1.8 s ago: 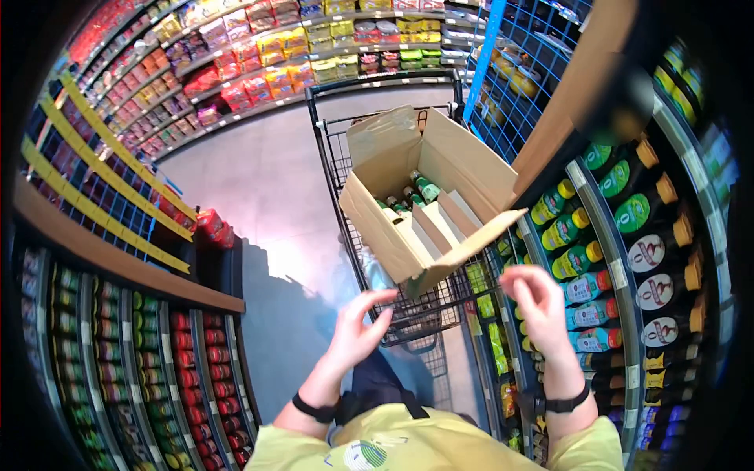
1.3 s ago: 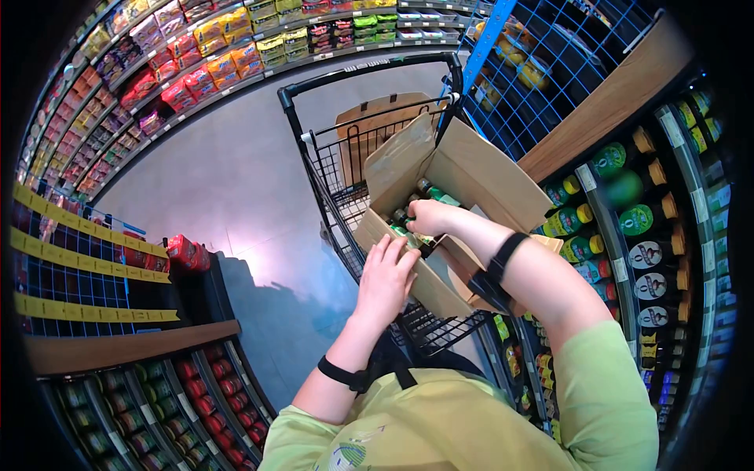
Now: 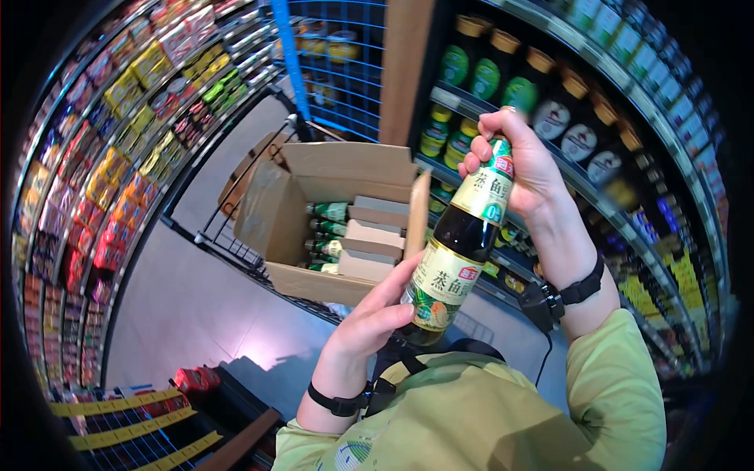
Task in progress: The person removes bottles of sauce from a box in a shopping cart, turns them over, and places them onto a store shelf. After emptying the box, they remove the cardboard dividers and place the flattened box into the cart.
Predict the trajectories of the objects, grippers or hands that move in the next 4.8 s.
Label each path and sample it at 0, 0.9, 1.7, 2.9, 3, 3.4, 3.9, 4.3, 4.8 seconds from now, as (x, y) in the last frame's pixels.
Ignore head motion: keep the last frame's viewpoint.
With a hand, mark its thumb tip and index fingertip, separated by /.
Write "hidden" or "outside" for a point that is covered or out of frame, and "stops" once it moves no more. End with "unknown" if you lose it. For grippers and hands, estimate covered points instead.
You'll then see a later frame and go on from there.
dark sauce bottle with cream and green label: (462, 238) (637, 338) (623, 296) (531, 262) (530, 259) (527, 252) (522, 246) stops
left hand: (407, 306)/(432, 253) (629, 385)/(636, 339) (623, 302)/(623, 316) (526, 267)/(513, 254) (524, 265)/(511, 252) (521, 261)/(506, 248) (525, 255)/(507, 247) (526, 250)/(514, 240) (526, 249)/(516, 237)
right hand: (483, 112)/(493, 132) (676, 297)/(671, 307) (651, 256)/(643, 257) (540, 262)/(540, 254) (537, 259)/(537, 251) (533, 251)/(533, 244) (530, 240)/(530, 241) (540, 248)/(536, 248) (548, 259)/(543, 257)

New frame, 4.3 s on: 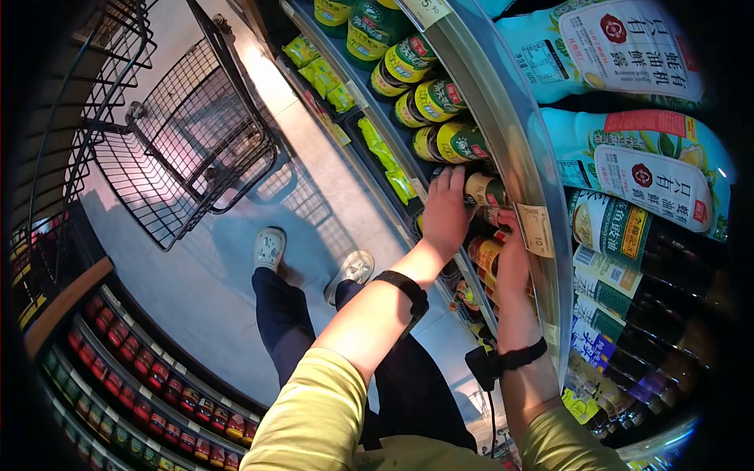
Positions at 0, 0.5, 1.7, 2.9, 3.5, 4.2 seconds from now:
left hand: (473, 208)/(461, 166) (476, 206)/(470, 165) (479, 208)/(476, 171) (470, 211)/(454, 165) (468, 205)/(456, 162) (460, 216)/(467, 163)
right hand: (506, 226)/(499, 220) (506, 268)/(499, 256) (510, 211)/(510, 197) (495, 206)/(507, 189) (473, 216)/(476, 211) (483, 195)/(479, 182)

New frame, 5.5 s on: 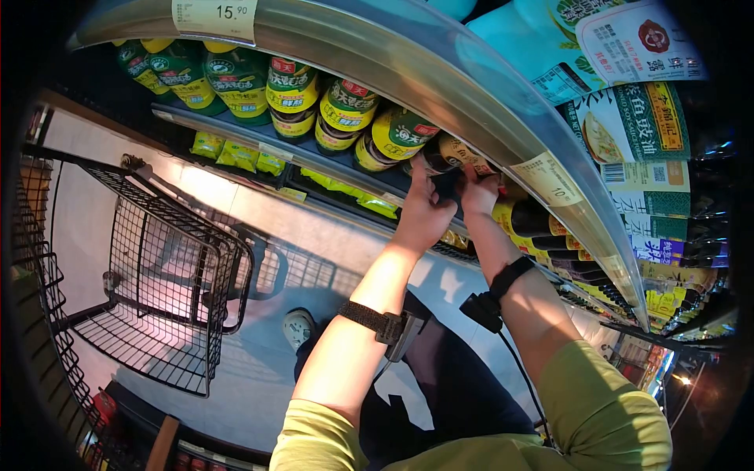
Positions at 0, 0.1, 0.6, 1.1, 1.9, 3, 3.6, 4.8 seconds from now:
right hand: (460, 171)/(470, 159) (460, 168)/(472, 155) (467, 154)/(477, 157) (492, 165)/(492, 159) (489, 160)/(495, 162) (475, 155)/(491, 142) (458, 161)/(475, 143) (443, 177)/(463, 149)

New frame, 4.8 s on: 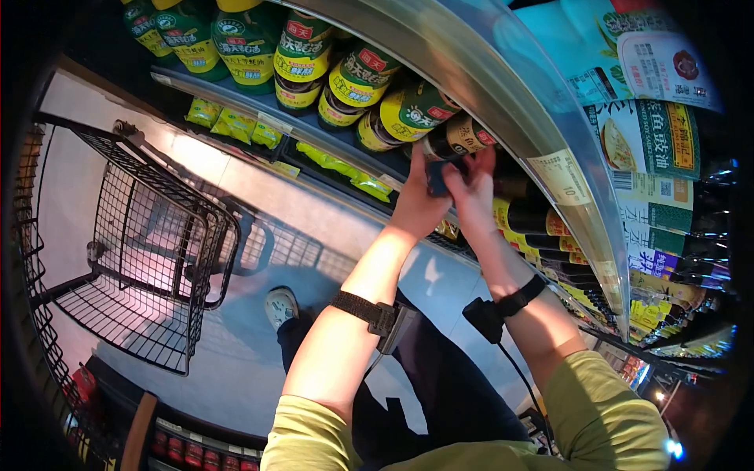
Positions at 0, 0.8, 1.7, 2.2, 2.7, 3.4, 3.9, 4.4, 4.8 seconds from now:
dark sauce bottle with cream and green label: (457, 138) (474, 129) hidden hidden hidden hidden hidden hidden hidden
left hand: (452, 196)/(423, 137) (458, 237)/(445, 185) outside unknown
right hand: (447, 163)/(469, 138) (491, 155)/(508, 157) (384, 427)/(359, 379) unknown

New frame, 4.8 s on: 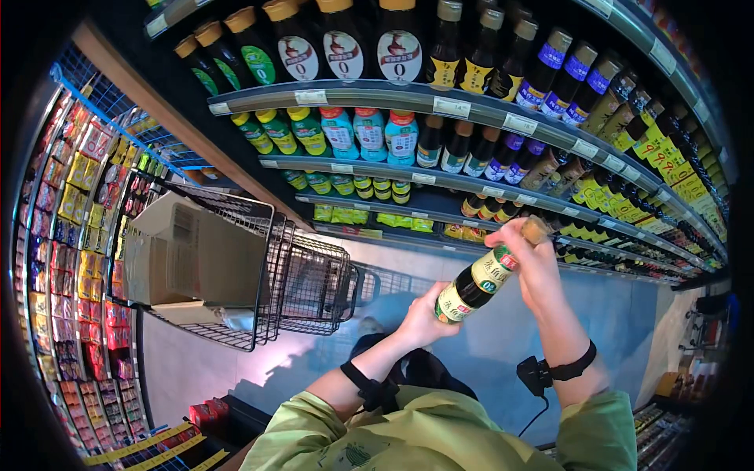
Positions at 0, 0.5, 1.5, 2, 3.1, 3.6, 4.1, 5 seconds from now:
dark sauce bottle with cream and green label: (482, 279) (442, 240) (429, 192) (427, 186) (437, 176) stops
left hand: (462, 325)/(457, 287) (422, 258)/(422, 229) (434, 215)/(415, 194) (437, 207)/(413, 190) (446, 197)/(425, 183) (450, 190)/(424, 176) (444, 216)/(432, 198) (437, 236)/(426, 217)
right hand: (511, 227)/(510, 225) (442, 231)/(446, 218) (429, 186)/(437, 188) (424, 182)/(430, 179) (437, 172)/(440, 165) (463, 157)/(460, 153) (459, 187)/(461, 189) (460, 181)/(461, 178)

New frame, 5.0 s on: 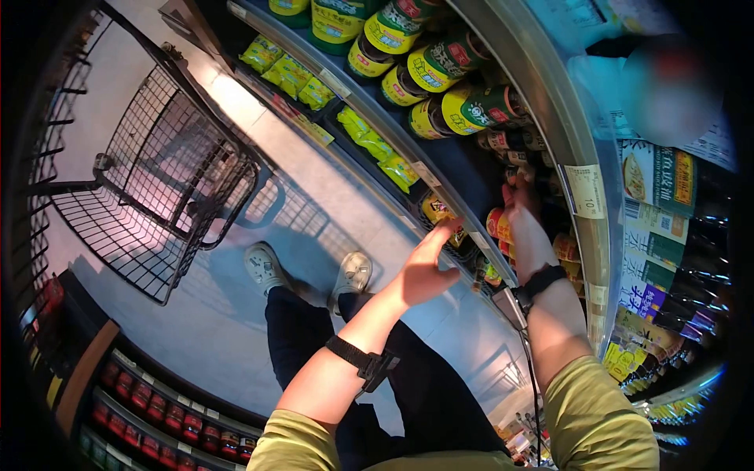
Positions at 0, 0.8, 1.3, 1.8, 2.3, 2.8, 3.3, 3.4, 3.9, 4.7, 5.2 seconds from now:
dark sauce bottle with cream and green label: hidden hidden hidden hidden hidden hidden hidden hidden outside (502, 218) (492, 159)

